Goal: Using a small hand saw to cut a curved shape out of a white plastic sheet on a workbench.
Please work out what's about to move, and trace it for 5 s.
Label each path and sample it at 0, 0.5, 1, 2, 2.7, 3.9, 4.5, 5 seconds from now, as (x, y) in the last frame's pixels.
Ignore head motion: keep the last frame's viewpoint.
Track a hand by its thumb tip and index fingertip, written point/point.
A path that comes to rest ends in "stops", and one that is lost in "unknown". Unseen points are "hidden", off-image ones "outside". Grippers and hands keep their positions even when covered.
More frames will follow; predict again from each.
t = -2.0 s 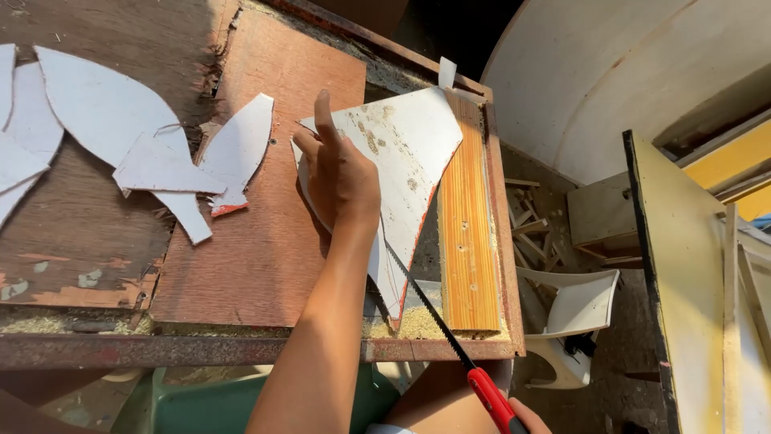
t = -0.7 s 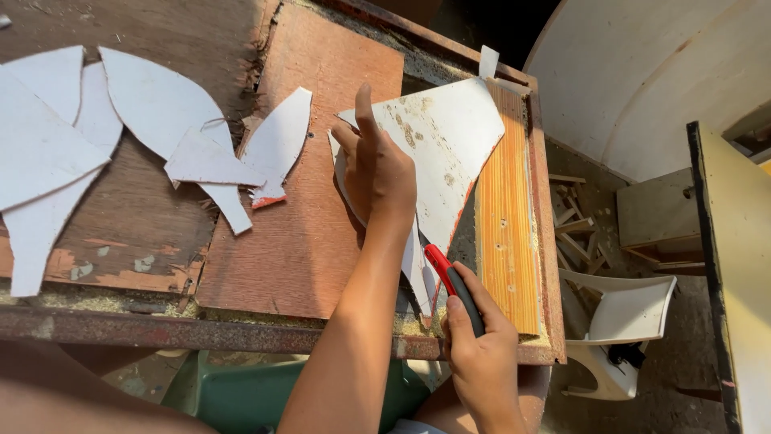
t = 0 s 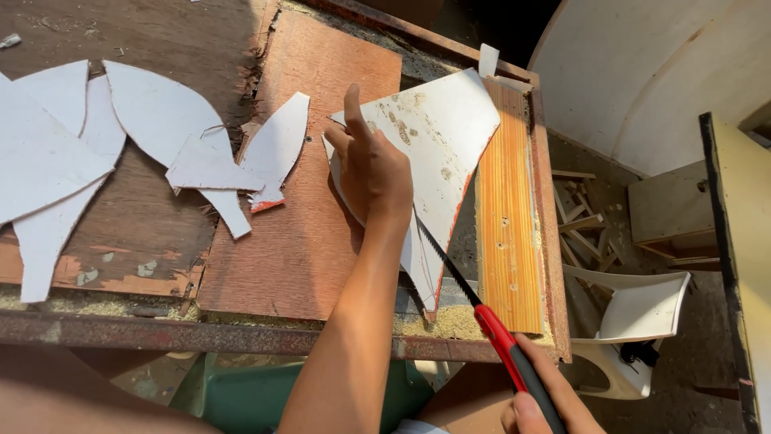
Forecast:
small hand saw with red and black handle: (488, 321) (505, 356) (504, 353) (501, 348) hidden (485, 340) (458, 282) (466, 315)
left hand: (373, 138)/(353, 94) (370, 139)/(357, 97) (370, 140)/(361, 99) (364, 147)/(353, 101) (363, 151)/(356, 99) (368, 142)/(359, 99) (366, 151)/(357, 102) (368, 145)/(360, 101)
right hand: (492, 381)/(496, 328) outside/(540, 374) unknown

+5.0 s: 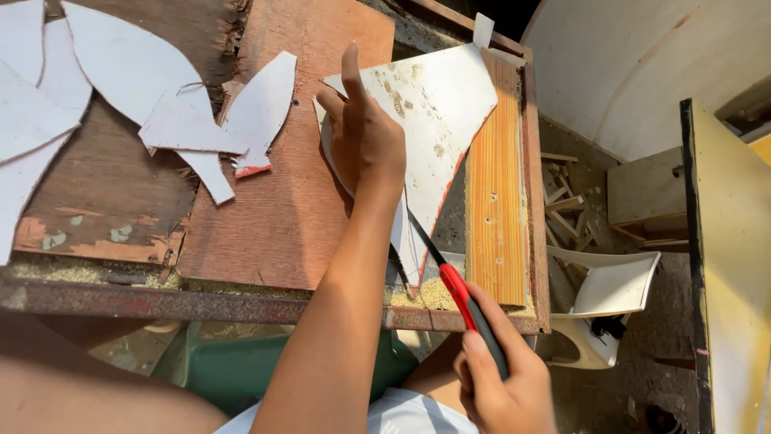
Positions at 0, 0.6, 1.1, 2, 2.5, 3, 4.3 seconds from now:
small hand saw with red and black handle: (454, 283) (456, 280) (436, 257) (429, 240) (457, 290) (479, 301) (417, 231)
right hand: (462, 332)/(458, 281) (465, 308)/(459, 258) (440, 287)/(435, 247) (433, 279)/(436, 238) (475, 347)/(481, 289) (510, 381)/(507, 311) (420, 257)/(423, 218)

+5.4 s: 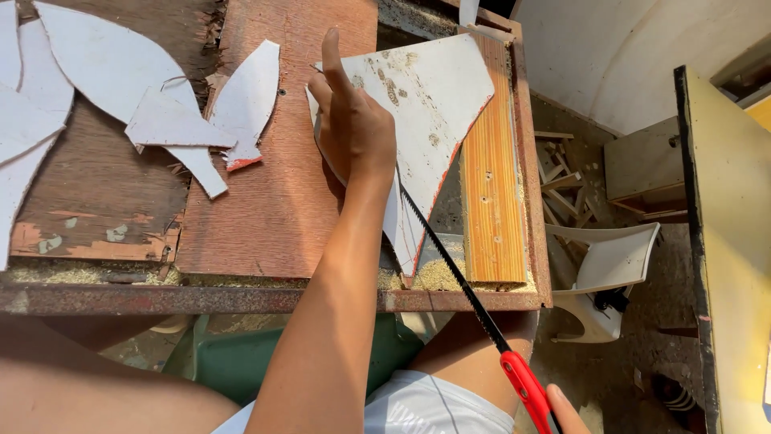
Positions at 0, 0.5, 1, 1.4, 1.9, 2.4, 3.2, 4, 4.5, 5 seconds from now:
small hand saw with red and black handle: (507, 358) (515, 343) (496, 318) (503, 316) (485, 275) (424, 239) (424, 228) (535, 324) (560, 371) (507, 310)
left hand: (348, 98)/(329, 41) (337, 99)/(316, 45) (336, 106)/(319, 52) (332, 106)/(319, 59) (334, 105)/(323, 73) (338, 109)/(325, 62) (343, 112)/(336, 75) (337, 105)/(328, 78) (341, 109)/(325, 64) (342, 108)/(331, 61)
right hand: (537, 431)/(555, 372) outside/(555, 356) (532, 411)/(514, 331) (529, 386)/(511, 307) (521, 323)/(500, 267) (434, 271)/(421, 230) (435, 262)/(439, 223) outside/(603, 365) outside/(619, 385) (540, 370)/(521, 317)

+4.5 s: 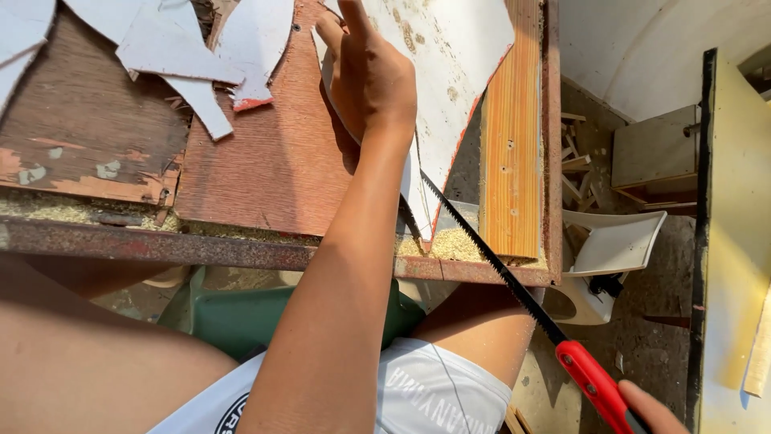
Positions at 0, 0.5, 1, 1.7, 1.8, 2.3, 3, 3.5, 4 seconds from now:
small hand saw with red and black handle: (563, 347) (528, 281) (453, 208) (410, 227) (411, 223) (411, 227) (396, 228) (395, 206) (393, 210)
left hand: (359, 49)/outside (360, 49)/outside (353, 41)/outside (358, 48)/outside (360, 48)/outside (360, 48)/outside (358, 45)/(360, 20) (356, 35)/outside (351, 33)/outside
right hand: outside/(621, 365) (560, 344)/(542, 289) (461, 249)/(456, 200) (395, 295)/(405, 243) (393, 295)/(407, 236) (398, 275)/(414, 277) (374, 289)/(402, 244) (357, 277)/(392, 225) (359, 264)/(369, 215)

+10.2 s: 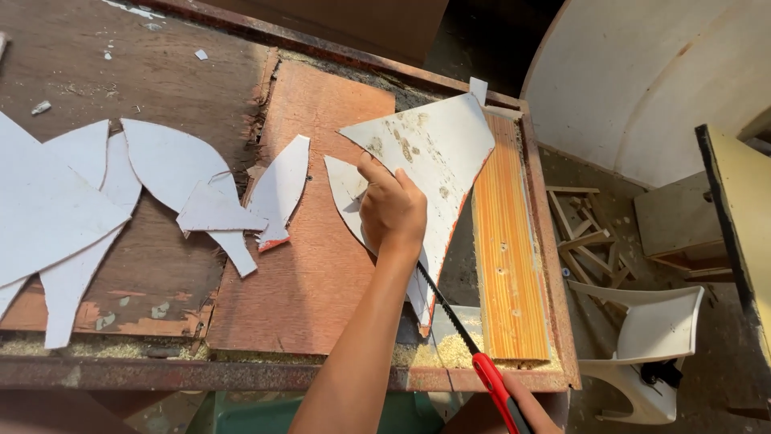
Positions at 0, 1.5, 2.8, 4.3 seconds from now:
right hand: outside/(502, 369) (495, 420)/(486, 366) outside/(493, 380) (503, 423)/(493, 362)

